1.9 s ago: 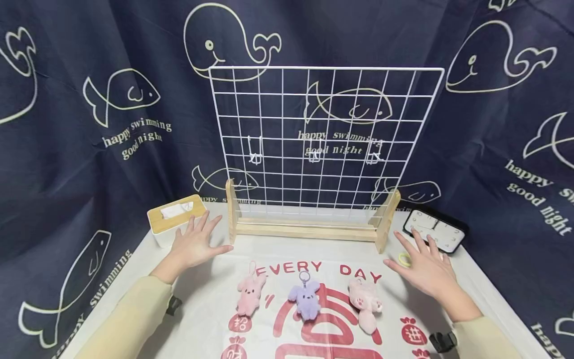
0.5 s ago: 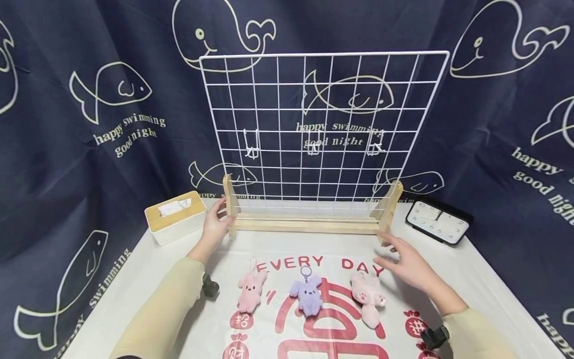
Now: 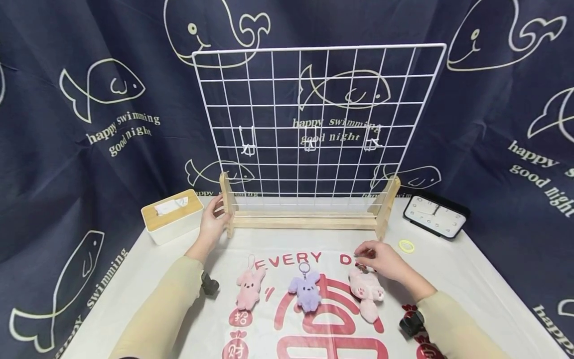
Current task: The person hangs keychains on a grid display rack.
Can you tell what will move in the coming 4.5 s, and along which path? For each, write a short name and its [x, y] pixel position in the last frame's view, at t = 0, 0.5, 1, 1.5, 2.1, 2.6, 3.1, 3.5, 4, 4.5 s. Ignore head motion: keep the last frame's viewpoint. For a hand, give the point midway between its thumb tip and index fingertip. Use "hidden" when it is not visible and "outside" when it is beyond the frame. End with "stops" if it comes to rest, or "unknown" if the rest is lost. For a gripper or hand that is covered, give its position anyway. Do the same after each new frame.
pale pink plush cat keychain: [365, 289] [366, 289] [366, 287] [366, 288] [363, 286] [366, 275] [365, 241] [369, 218] [372, 201] [376, 181]
right hand: [362, 259] [366, 268] [369, 272] [373, 271] [374, 263] [372, 250] [370, 227] [374, 201] [381, 179] [386, 156]

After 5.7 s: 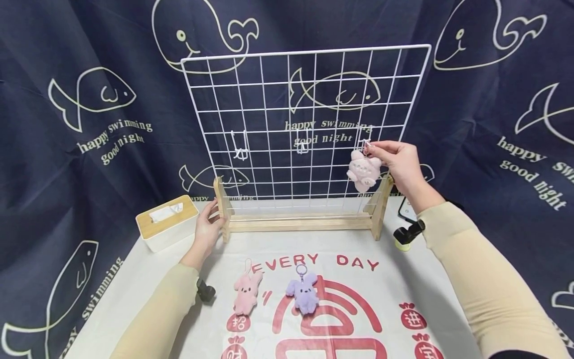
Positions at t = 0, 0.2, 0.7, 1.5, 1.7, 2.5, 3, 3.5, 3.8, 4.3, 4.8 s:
purple plush bunny keychain: [303, 294] [303, 294] [303, 294] [303, 294] [303, 294] [303, 294] [304, 293] [304, 293] [303, 292] [304, 289] [304, 269]
right hand: [374, 146] [379, 146] [393, 150] [331, 213] [318, 232] [307, 268] [307, 269] [308, 267] [311, 264] [310, 257] [311, 243]

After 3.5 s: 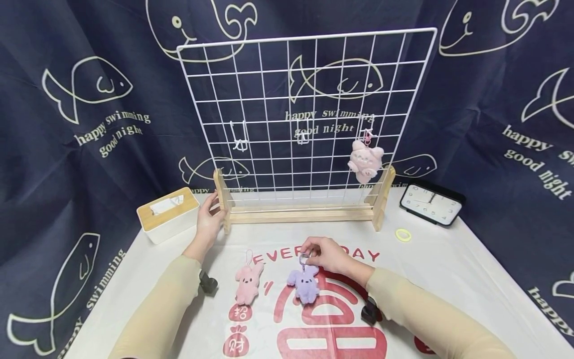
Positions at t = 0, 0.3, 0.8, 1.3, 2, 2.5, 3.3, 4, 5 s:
purple plush bunny keychain: [305, 284] [305, 283] [305, 281] [305, 261] [302, 239] [305, 218] [304, 197] [304, 173] [301, 168]
right hand: [309, 259] [312, 256] [311, 249] [312, 235] [310, 214] [314, 194] [316, 168] [316, 141] [313, 136]

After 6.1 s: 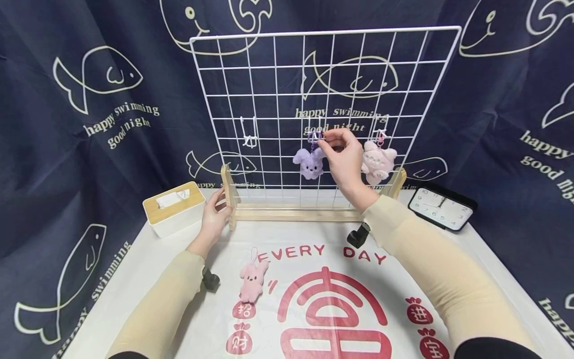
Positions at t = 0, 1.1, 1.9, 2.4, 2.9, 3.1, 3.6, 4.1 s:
right hand: [328, 137] [287, 216] [263, 242] [259, 245] [260, 248] [260, 249] [259, 245] [255, 239]

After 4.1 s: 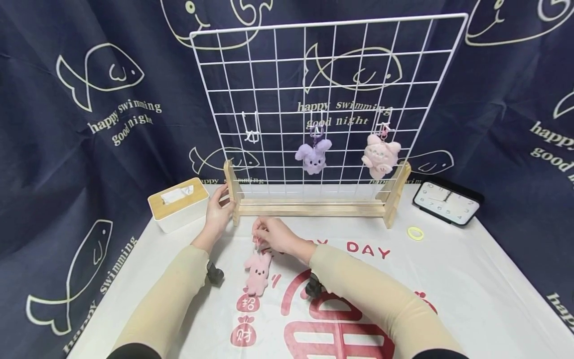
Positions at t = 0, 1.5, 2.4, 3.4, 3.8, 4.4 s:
pink plush bunny keychain: [257, 273] [253, 209] [241, 180] [248, 173] [252, 170] [252, 166]
right hand: [258, 234] [259, 177] [247, 139] [254, 134] [255, 132] [259, 135]

